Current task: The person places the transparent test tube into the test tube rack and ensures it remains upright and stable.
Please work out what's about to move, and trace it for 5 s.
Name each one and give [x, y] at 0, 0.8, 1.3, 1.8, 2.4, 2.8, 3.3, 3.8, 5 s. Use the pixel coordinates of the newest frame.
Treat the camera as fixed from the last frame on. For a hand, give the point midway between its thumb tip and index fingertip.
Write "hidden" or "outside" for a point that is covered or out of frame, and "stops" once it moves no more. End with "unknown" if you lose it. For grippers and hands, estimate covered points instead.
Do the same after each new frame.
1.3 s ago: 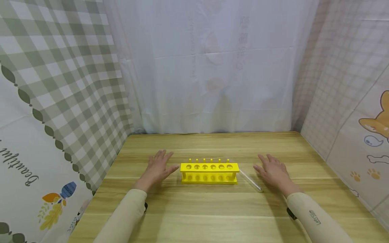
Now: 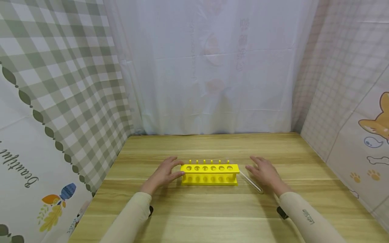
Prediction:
transparent test tube: [251, 182] [247, 177] [245, 174] [243, 168] [250, 159] [252, 154] [251, 146] [246, 139] [227, 142]
right hand: [253, 162] [245, 168] [246, 172] [254, 170] [254, 158] [255, 151] [256, 146] [248, 141] [230, 146]

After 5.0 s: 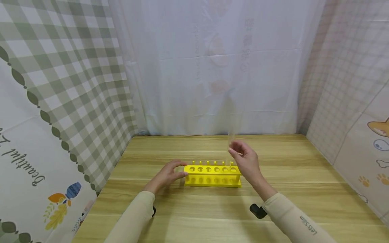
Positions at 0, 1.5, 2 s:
transparent test tube: [231, 143] [227, 160] [227, 164]
right hand: [234, 147] [230, 160] [229, 164]

